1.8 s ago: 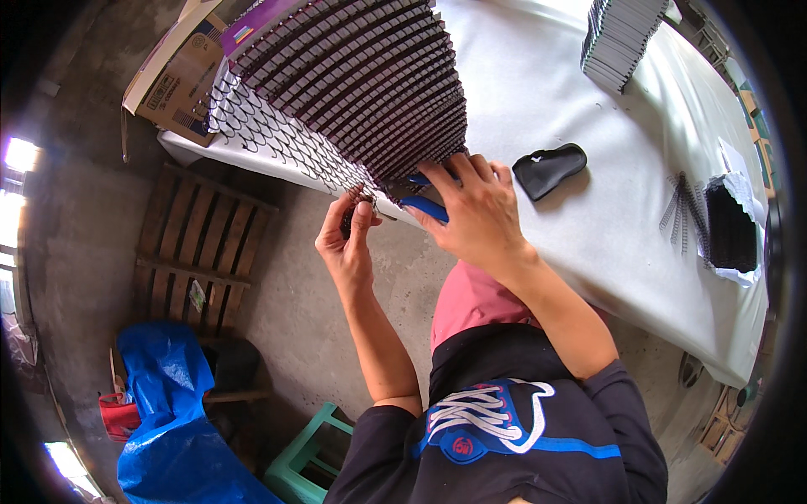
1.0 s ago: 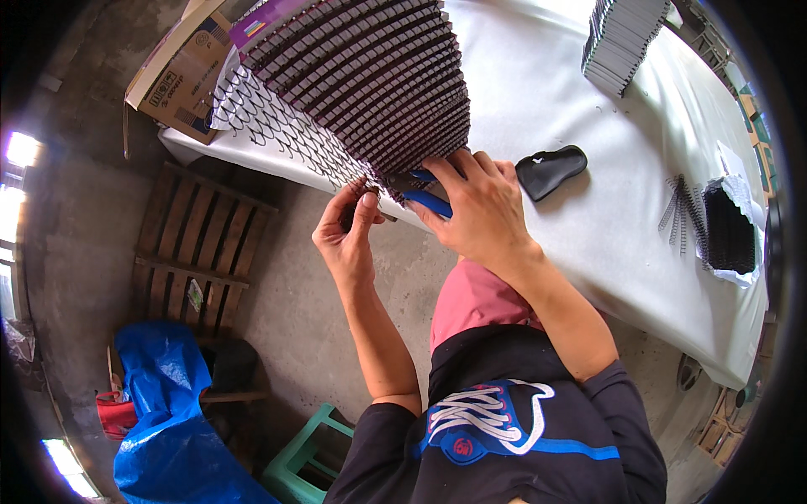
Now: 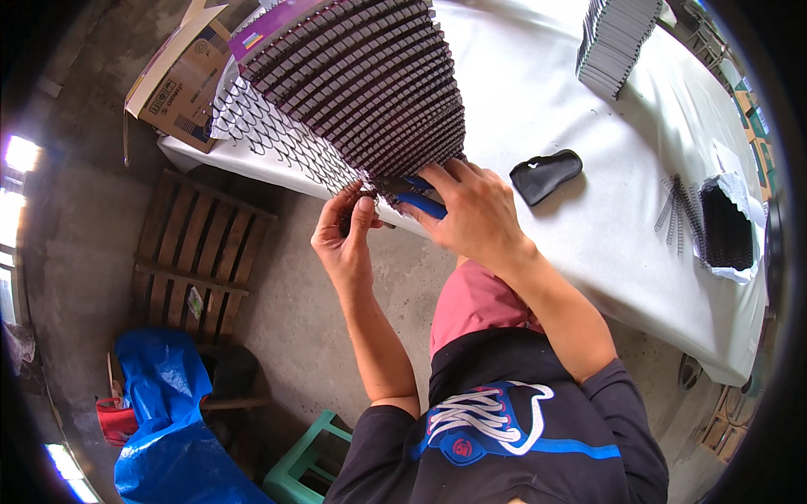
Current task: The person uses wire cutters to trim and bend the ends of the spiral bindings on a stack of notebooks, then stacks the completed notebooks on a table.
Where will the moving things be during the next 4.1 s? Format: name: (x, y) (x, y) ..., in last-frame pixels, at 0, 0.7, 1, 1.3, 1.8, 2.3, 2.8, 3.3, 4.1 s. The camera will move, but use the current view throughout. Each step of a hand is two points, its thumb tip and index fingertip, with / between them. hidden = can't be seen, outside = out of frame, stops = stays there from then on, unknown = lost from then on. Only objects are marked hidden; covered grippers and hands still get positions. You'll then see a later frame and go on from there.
blue-handled wire cutters: (414, 194) (417, 187) (417, 187) (421, 189) (526, 227) (525, 232) (536, 227) (470, 204) (410, 187)
left hand: (364, 198)/(358, 184) (362, 195)/(353, 180) (362, 198)/(353, 184) (360, 202)/(353, 188) (219, 80)/(223, 79) (269, 49)/(260, 41) (243, 105)/(258, 69) (301, 142)/(292, 115) (341, 174)/(340, 166)
right hand: (415, 208)/(423, 174) (420, 203)/(428, 159) (418, 205)/(426, 162) (422, 197)/(431, 167) (516, 245)/(524, 211) (519, 248)/(523, 214) (531, 235)/(527, 200) (469, 220)/(469, 176) (403, 205)/(415, 166)

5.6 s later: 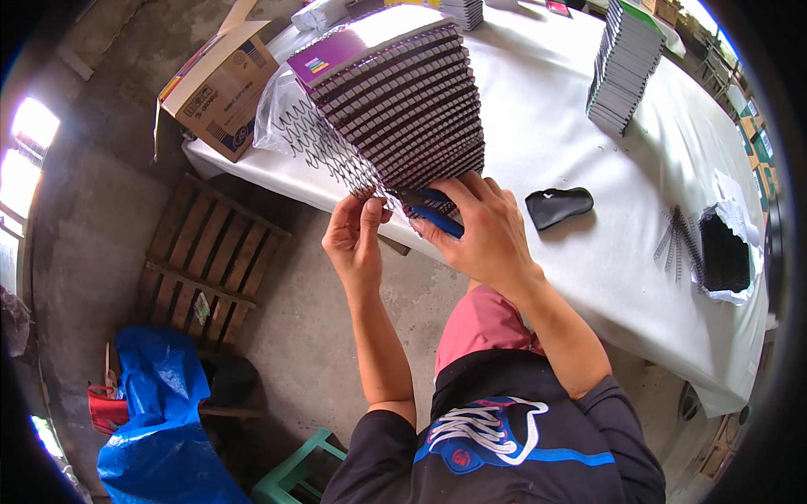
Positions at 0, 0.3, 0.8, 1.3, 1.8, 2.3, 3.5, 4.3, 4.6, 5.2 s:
blue-handled wire cutters: (430, 209) (425, 210) (432, 205) (423, 205) (432, 195) (428, 193) (422, 179) (420, 176) (415, 178) (411, 169)
bunch of black spiral wire offcuts: (361, 202) (361, 200) (362, 201) (366, 199) (350, 221) (349, 211) (356, 202) (341, 203) (343, 206) (331, 203)
left hand: (372, 200)/(370, 188) (370, 201)/(368, 189) (372, 203)/(360, 180) (368, 203)/(363, 182) (313, 203)/(342, 179) (360, 187)/(356, 172) (325, 184)/(344, 165) (353, 181)/(351, 162) (356, 180)/(353, 161) (348, 174)/(343, 154)
right hand: (422, 224)/(435, 187) (418, 221)/(433, 193) (431, 220)/(442, 179) (420, 220)/(431, 186) (429, 210)/(441, 168) (427, 210)/(436, 177) (421, 195)/(434, 151) (422, 189)/(430, 148) (417, 195)/(424, 158) (414, 184)/(423, 145)

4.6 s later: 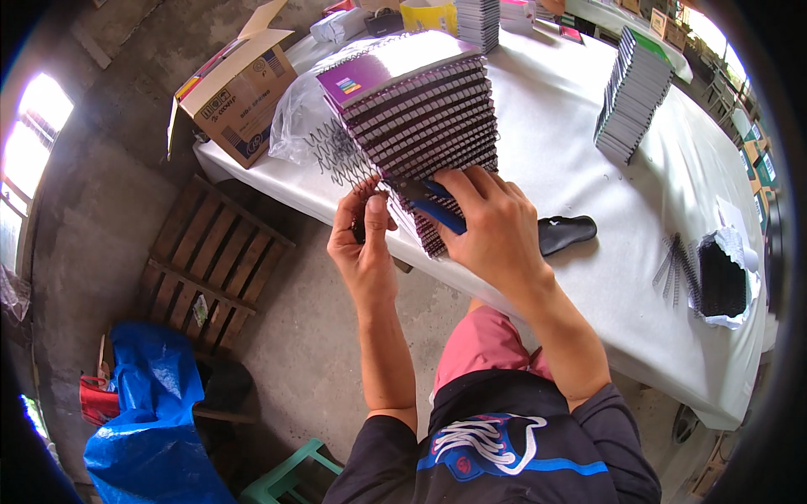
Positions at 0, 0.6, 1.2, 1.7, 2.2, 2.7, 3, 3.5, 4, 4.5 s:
blue-handled wire cutters: (431, 202) (429, 193) (523, 219) (588, 273) (574, 286) (545, 304) (548, 291) (456, 190) (431, 191) (430, 191)
bunch of black spiral wire offcuts: (361, 224) (350, 221) (282, 184) hidden hidden hidden hidden hidden hidden hidden
left hand: (376, 200)/(373, 181) (369, 194)/(363, 173) (276, 171)/(280, 164) (307, 100)/(305, 102) (322, 84)/(320, 88) (360, 95)/(369, 97) (323, 103)/(332, 99) (348, 173)/(337, 151) (353, 177)/(332, 150) (357, 174)/(338, 148)
right hand: (432, 218)/(441, 183) (431, 208)/(442, 171) (508, 234)/(518, 205) (572, 284)/(583, 263) (559, 299)/(569, 277) (534, 321)/(541, 293) (535, 308)/(544, 279) (457, 207)/(465, 161) (430, 209)/(441, 162) (431, 209)/(439, 174)

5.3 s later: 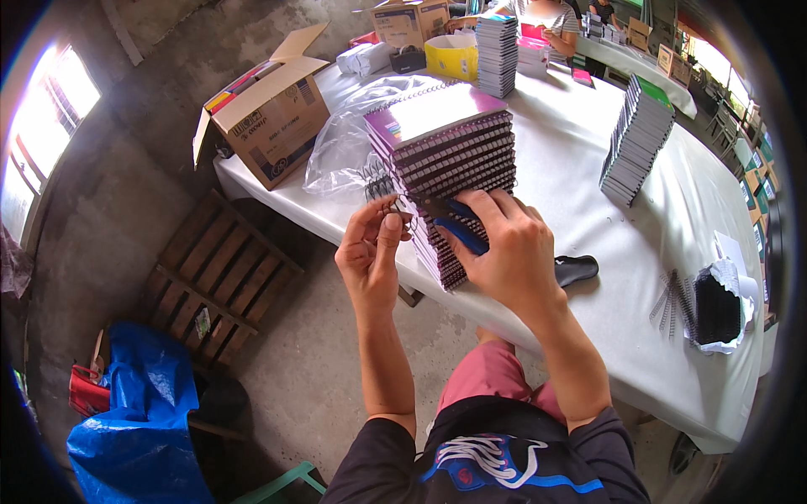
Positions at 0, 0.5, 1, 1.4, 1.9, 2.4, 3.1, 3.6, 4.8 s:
blue-handled wire cutters: (455, 220) (505, 207) (459, 209) (459, 209) (455, 215) (456, 203) (515, 214) (567, 301) (464, 201)
bunch of black spiral wire offcuts: (392, 218) (385, 266) (365, 214) (363, 220) (369, 224) (371, 226) (322, 205) hidden hidden
left hand: (391, 216)/(388, 196) (360, 243)/(378, 231) (390, 188)/(384, 169) (385, 189)/(380, 175) (391, 192)/(383, 176) (391, 196)/(381, 179) (309, 195)/(319, 190) (374, 138)/(375, 134) (403, 192)/(387, 167)
right hand: (451, 232)/(464, 200) (485, 223)/(501, 189) (463, 221)/(474, 181) (462, 222)/(472, 182) (462, 230)/(465, 196) (449, 217)/(464, 175) (495, 237)/(510, 194) (556, 322)/(561, 286) (464, 220)/(473, 169)

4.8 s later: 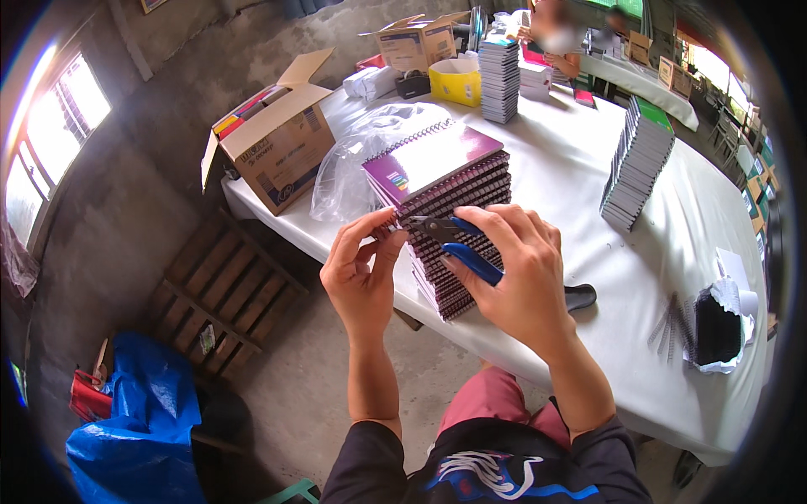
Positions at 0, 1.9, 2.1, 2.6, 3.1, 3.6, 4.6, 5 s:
blue-handled wire cutters: (459, 242) (551, 303) (521, 336) (466, 265) (444, 251) (451, 261) (442, 279) (446, 275)
left hand: (401, 233)/(386, 210) (376, 185)/(374, 183) (363, 172)/(358, 164) (359, 216)/(382, 165) (398, 206)/(412, 180) stops
right hand: (459, 260)/(467, 211) (531, 325)/(542, 281) (514, 355)/(512, 313) (459, 287)/(455, 244) (441, 269)/(438, 227) (446, 276)/(450, 231) (435, 287)/(437, 252) (440, 285)/(447, 245)

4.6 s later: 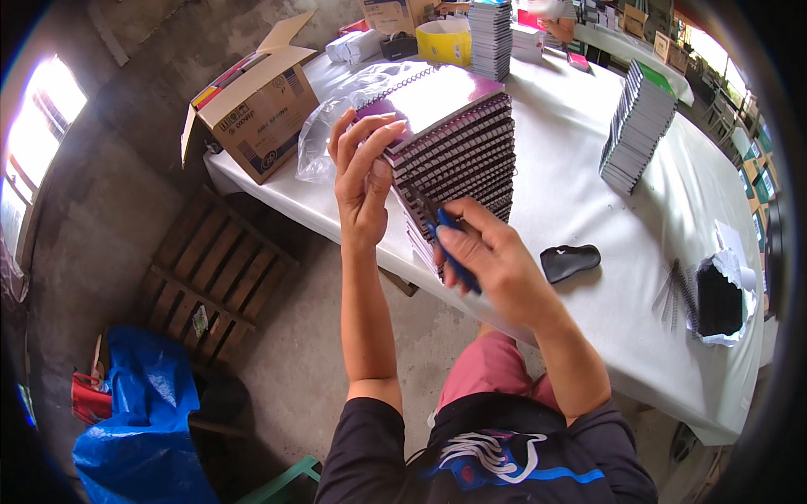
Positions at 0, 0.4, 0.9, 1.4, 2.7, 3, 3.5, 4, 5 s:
blue-handled wire cutters: (443, 234) (448, 229) (448, 232) (441, 260) (448, 247) (447, 262) (450, 251) (455, 261) (450, 258)
left hand: (390, 160)/(403, 129) (386, 155)/(399, 126) (385, 156)/(398, 127) (389, 159)/(401, 128) (375, 153)/(385, 119) (377, 154)/(383, 116) unknown
right hand: (435, 243)/(436, 205) (440, 242)/(447, 195) (440, 247)/(449, 207) (442, 245)/(432, 235) (445, 253)/(456, 220) (444, 258)/(440, 246) (444, 261)/(452, 227) (448, 271)/(461, 237) (439, 270)/(449, 244)

